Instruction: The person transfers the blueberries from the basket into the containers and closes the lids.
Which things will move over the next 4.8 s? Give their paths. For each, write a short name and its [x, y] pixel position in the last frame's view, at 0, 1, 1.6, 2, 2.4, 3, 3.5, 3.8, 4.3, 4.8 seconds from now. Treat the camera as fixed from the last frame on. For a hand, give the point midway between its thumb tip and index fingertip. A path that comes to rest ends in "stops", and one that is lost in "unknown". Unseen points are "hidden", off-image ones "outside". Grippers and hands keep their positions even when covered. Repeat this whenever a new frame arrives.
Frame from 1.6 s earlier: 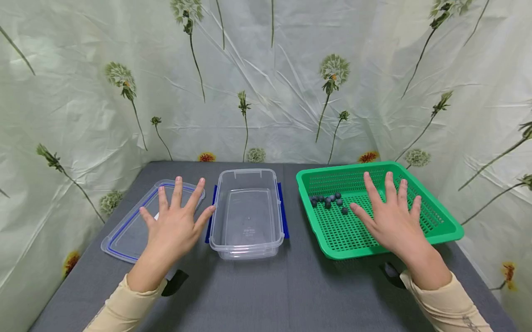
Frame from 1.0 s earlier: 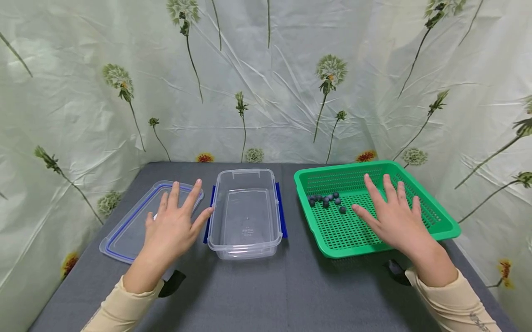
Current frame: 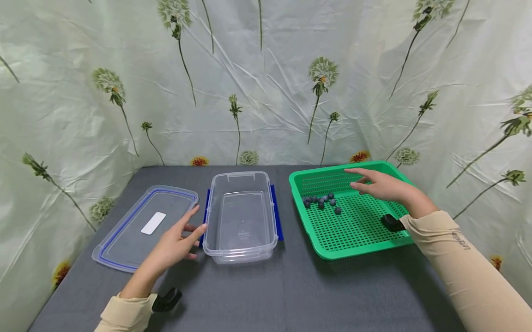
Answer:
blueberry: [338, 210] [338, 210] [338, 210] [338, 210] [334, 211] [333, 210] [332, 197] [328, 187] [319, 176] [302, 170]
left hand: [201, 218] [204, 229] stops
right hand: [347, 179] [337, 200] [337, 208] [336, 209] [333, 213] [333, 210] [333, 197] [329, 188] [320, 177] [303, 171]

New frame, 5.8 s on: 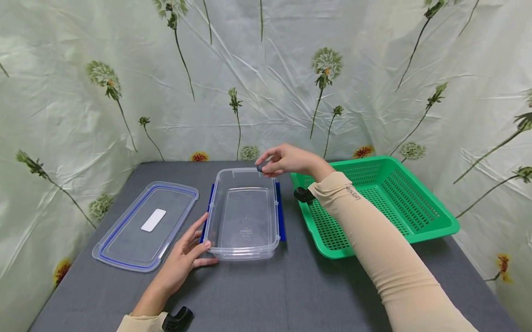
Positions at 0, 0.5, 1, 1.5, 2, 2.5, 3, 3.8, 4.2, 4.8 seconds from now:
blueberry: [259, 168] [241, 173] [234, 181] [227, 193] stops
right hand: [258, 168] [239, 175] [231, 183] [226, 189] [229, 184] [235, 179] [248, 173] [269, 172] [285, 168] [312, 168]

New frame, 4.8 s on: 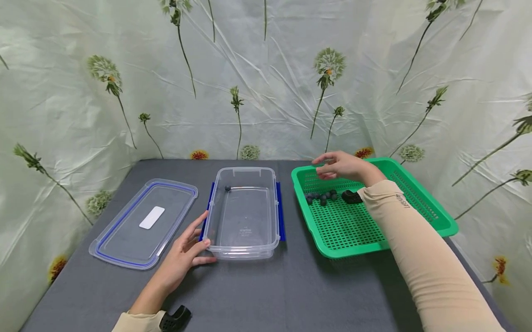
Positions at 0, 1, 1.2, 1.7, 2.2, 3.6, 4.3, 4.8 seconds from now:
blueberry: [334, 196] [334, 196] [334, 198] [335, 198] [337, 192] [333, 171] [319, 162] [302, 158]
right hand: [313, 168] [334, 195] [334, 197] [334, 198] [338, 193] [333, 173] [320, 163] [302, 159]

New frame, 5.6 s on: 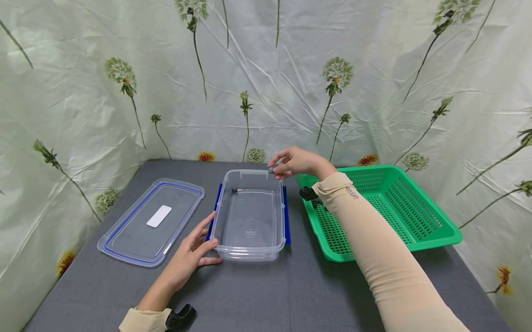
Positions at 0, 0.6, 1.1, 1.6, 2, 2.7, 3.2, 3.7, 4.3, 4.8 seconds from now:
blueberry: [271, 171] [253, 185] [246, 191] stops
right hand: [270, 170] [250, 185] [241, 191] [239, 191] [241, 187] [251, 178] [269, 171] [292, 167] [313, 166] [326, 174]

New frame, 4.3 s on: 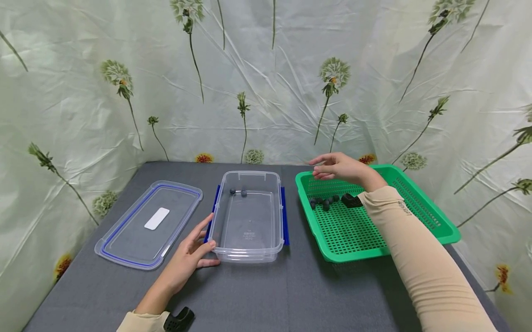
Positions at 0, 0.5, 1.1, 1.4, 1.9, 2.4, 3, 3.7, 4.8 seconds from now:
blueberry: [336, 198] [336, 198] [336, 198] [336, 198] [336, 197] [336, 198] [336, 199] [338, 198] [337, 187]
right hand: [311, 167] [323, 175] [330, 185] [331, 190] [338, 196] [337, 199] [336, 201] [338, 198] [337, 189]

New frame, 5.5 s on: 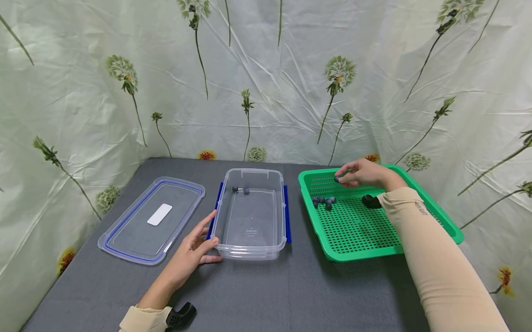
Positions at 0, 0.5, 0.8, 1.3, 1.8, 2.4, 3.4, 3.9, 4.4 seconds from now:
blueberry: [337, 178] [324, 170] [316, 167] [295, 167] [274, 175] [260, 183] [245, 195] [232, 203] [232, 203]
right hand: [337, 180] [325, 171] [316, 167] [295, 168] [273, 175] [258, 184] [240, 192] [239, 192] [243, 188]

